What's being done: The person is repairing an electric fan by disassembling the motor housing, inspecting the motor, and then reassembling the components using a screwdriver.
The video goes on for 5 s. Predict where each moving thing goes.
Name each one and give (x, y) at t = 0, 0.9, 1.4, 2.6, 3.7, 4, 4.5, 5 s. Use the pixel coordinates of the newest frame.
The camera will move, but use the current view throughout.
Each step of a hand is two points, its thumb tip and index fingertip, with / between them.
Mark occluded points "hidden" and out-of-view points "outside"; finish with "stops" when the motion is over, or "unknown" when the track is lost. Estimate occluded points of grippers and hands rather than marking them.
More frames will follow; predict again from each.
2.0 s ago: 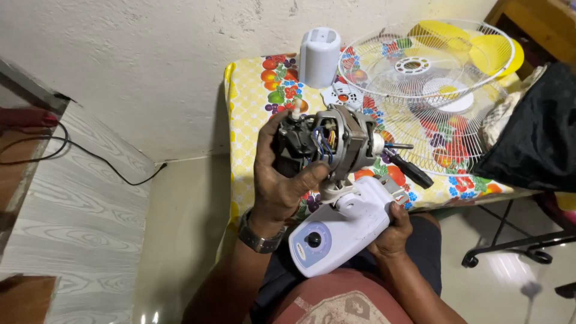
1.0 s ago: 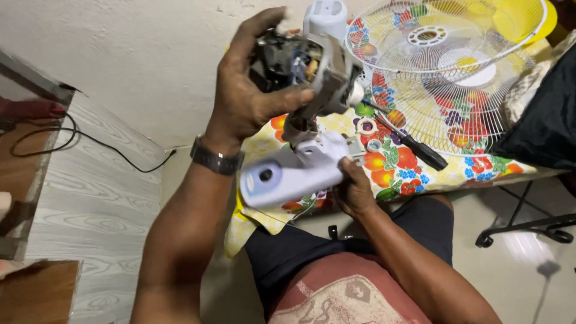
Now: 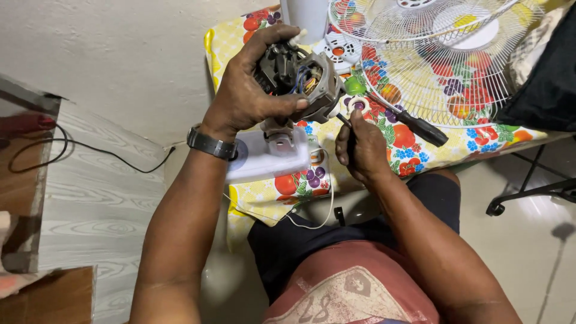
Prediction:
right hand: (361, 109)/(346, 136) (358, 121)/(340, 118) (359, 107)/(350, 132) (363, 109)/(350, 145) (358, 122)/(343, 126) (357, 122)/(343, 126) (360, 119)/(343, 131) (353, 126)/(348, 126)

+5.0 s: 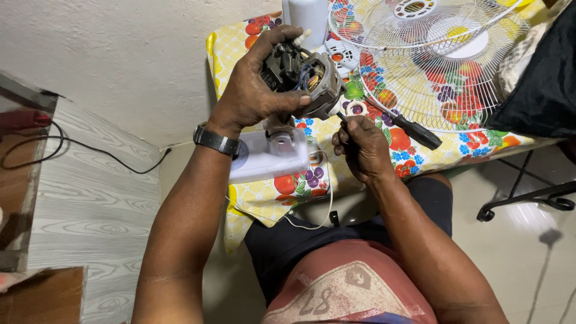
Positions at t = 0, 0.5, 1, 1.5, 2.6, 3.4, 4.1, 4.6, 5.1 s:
fan motor with attached white base: (293, 116) (293, 117) (291, 117) (292, 120) (289, 120) (287, 124) (280, 128) (282, 128) (286, 123)
left hand: (305, 106)/(297, 36) (305, 108)/(297, 38) (307, 108)/(297, 38) (306, 113)/(298, 41) (303, 112)/(295, 41) (300, 116)/(294, 41) (304, 120)/(299, 50) (303, 120)/(298, 49) (304, 114)/(298, 44)
right hand: (352, 123)/(347, 124) (346, 127)/(344, 124) (352, 127)/(346, 117) (358, 116)/(344, 140) (351, 120)/(345, 139) (342, 141)/(345, 129) (309, 50)/(314, 52) (327, 34)/(327, 44) (350, 124)/(349, 130)

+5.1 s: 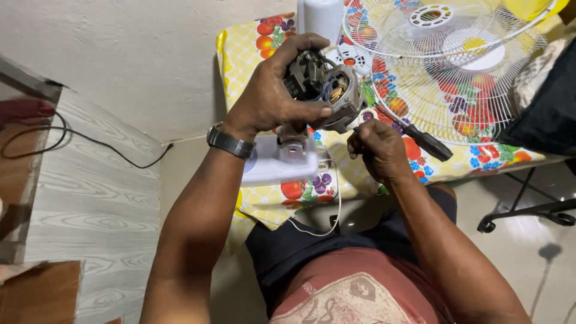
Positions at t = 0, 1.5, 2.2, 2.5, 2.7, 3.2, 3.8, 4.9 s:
right hand: (362, 130)/(361, 136) (368, 137)/(365, 152) (372, 134)/(363, 158) (384, 135)/(358, 149) (368, 141)/(364, 153) (361, 152)/(366, 143) (370, 137)/(362, 158) (383, 129)/(368, 157)

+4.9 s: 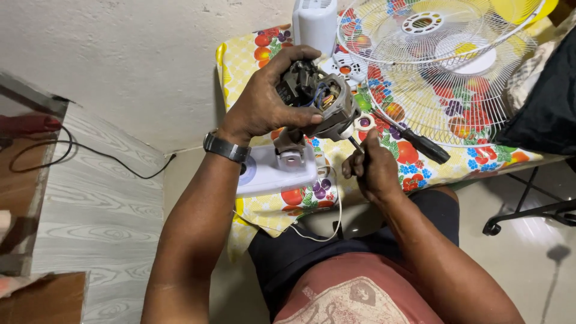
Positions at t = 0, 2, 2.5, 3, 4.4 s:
fan motor with attached white base: (299, 131) (289, 143) (290, 138) (295, 144) (311, 143)
left hand: (315, 124)/(316, 57) (314, 133)/(307, 63) (308, 129)/(300, 63) (308, 138)/(301, 63) (292, 119)/(289, 77)
right hand: (378, 129)/(365, 158) (370, 231)/(375, 218) unknown

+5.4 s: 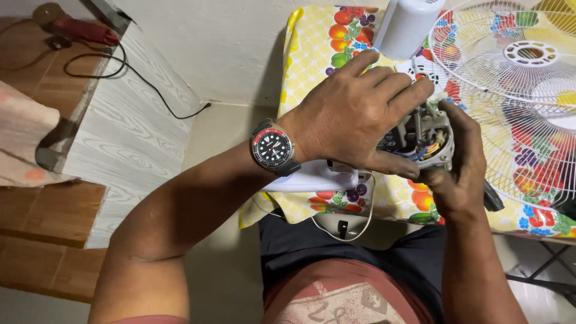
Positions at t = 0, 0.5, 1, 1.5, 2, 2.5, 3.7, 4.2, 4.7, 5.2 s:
fan motor with attached white base: (396, 148) (392, 149) (365, 157) (343, 147) (337, 105) (331, 134) (325, 161) (293, 156) (328, 177) (335, 178)
left hand: (422, 174)/(427, 82) (386, 179)/(375, 76) (365, 188)/(366, 153) (352, 168)/(347, 144) (344, 109)/(336, 104) (338, 113)/(329, 125) (331, 148)/(328, 149) (297, 143)/(302, 144) (328, 168)/(329, 174) (348, 165)/(339, 174)
right hand: (432, 171)/(443, 106) (424, 167)/(444, 105) (402, 169)/(426, 107) (497, 170)/(495, 148) (440, 214)/(440, 204) (407, 217)/(409, 205) (355, 274)/(345, 221) (403, 179)/(429, 160) (335, 177)/(364, 112) (348, 174)/(373, 132)

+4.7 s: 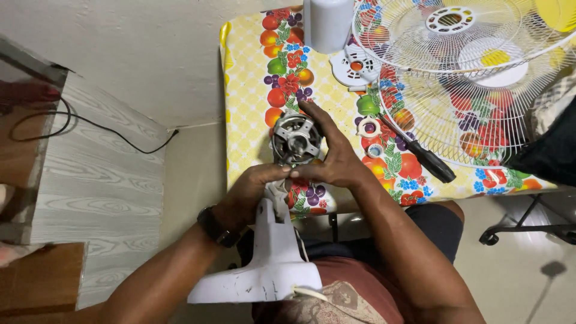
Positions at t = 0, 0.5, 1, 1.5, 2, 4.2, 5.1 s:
fan motor with attached white base: (284, 176) (293, 175) (286, 137) (290, 151) (227, 149) (179, 195) (156, 198)
black and cream cushion: (553, 140) (553, 140) (553, 140) (553, 140) (553, 140) hidden (305, 214)
left hand: (283, 167)/(288, 171) (301, 160)/(300, 169) (278, 206)/(279, 147) (295, 145)/(296, 155) (207, 143)/(215, 131) (117, 211)/(145, 189) (95, 217)/(131, 193)
right hand: (288, 174)/(302, 106) (303, 169)/(318, 122) (313, 129)/(333, 109) (316, 147)/(346, 134) (444, 172)/(447, 162) outside (305, 162)/(305, 153)

